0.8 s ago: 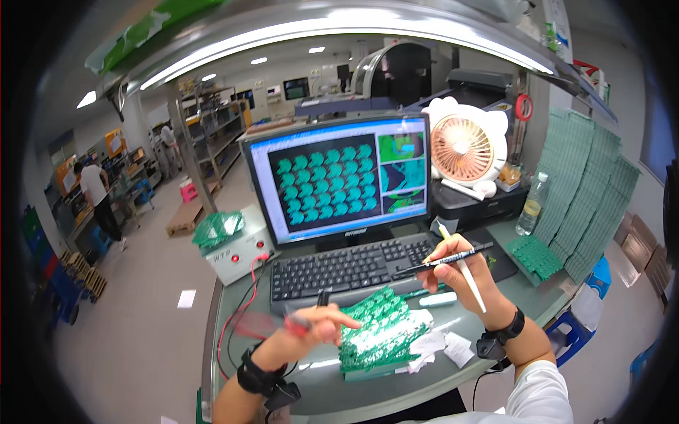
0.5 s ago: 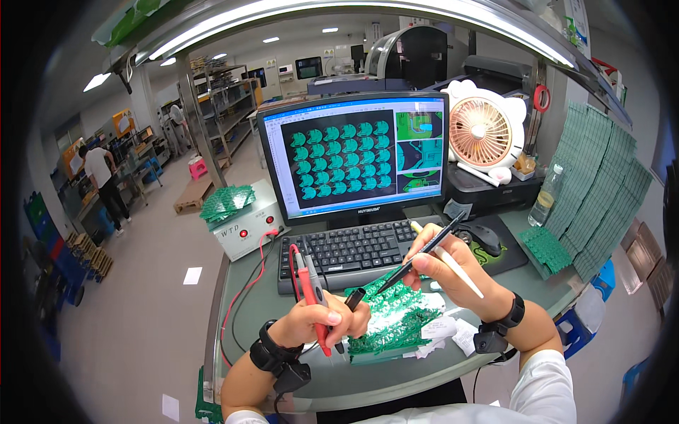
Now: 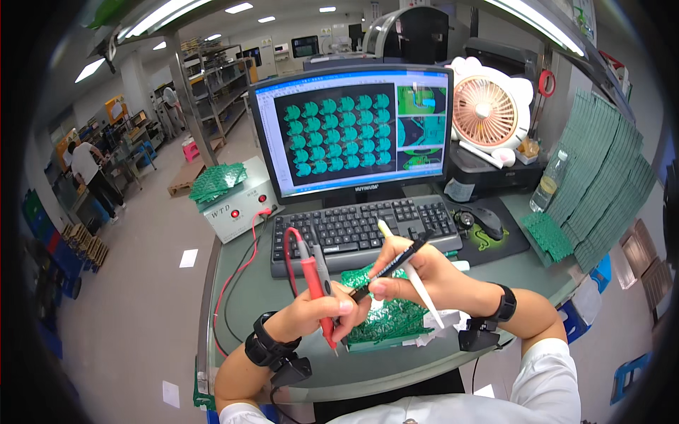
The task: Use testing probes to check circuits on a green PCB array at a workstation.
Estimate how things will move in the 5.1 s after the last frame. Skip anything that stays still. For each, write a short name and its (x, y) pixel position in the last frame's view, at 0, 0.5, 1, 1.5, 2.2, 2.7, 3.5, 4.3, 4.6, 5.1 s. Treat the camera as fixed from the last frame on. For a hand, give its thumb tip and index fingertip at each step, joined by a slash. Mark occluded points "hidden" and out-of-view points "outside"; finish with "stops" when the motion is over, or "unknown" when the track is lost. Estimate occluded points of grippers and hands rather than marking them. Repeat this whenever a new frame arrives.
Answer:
red and grey test probes: (319, 294) (331, 311) (327, 326) (339, 327) (341, 327) (341, 323) (306, 282) (336, 284) (342, 298) (341, 300)
black marker pen: (394, 264) (462, 280) (438, 275) stops
black marker cap: (359, 294) (464, 293) (450, 281) stops
white pen-shaped craft knife: (412, 275) (474, 268) (472, 301) (467, 310) (473, 316) (471, 314) (527, 213) (518, 208) (480, 225) (490, 227)
green PCB array panel: (384, 311) (391, 286) (387, 286) (385, 291) (385, 295) (385, 295) (470, 225) (545, 230) stops
left hand: (345, 307)/(332, 340) (355, 319)/(379, 340) (366, 341)/(386, 350) (371, 342)/(395, 349) (374, 343)/(400, 347) (374, 340)/(401, 344) (310, 266)/(339, 294) (370, 292)/(374, 284) (381, 314)/(381, 301) (382, 314)/(383, 308)
right hand: (376, 290)/(378, 279) (456, 265)/(461, 260) (454, 309)/(438, 299) (440, 319)/(441, 308) (444, 321)/(451, 316) (445, 315)/(452, 310) (508, 206)/(508, 202) (502, 200)/(503, 184) (463, 205)/(456, 204) (468, 201)/(458, 210)

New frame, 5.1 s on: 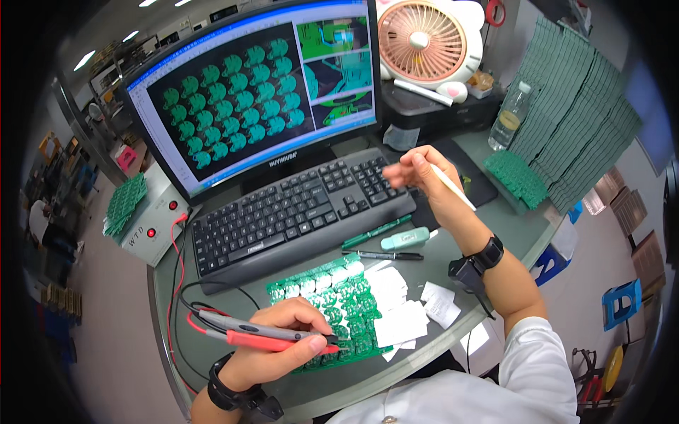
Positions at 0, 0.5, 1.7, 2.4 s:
white pen-shaped craft knife: (450, 184) (399, 181) (409, 175) (393, 228)
left hand: (323, 342)/(324, 331) (326, 336)/(327, 328) (333, 335)/(335, 329) (280, 348)/(264, 351)
right hand: (415, 155)/(403, 167) (383, 173)/(387, 172) (394, 167)/(398, 168) (412, 233)/(420, 220)

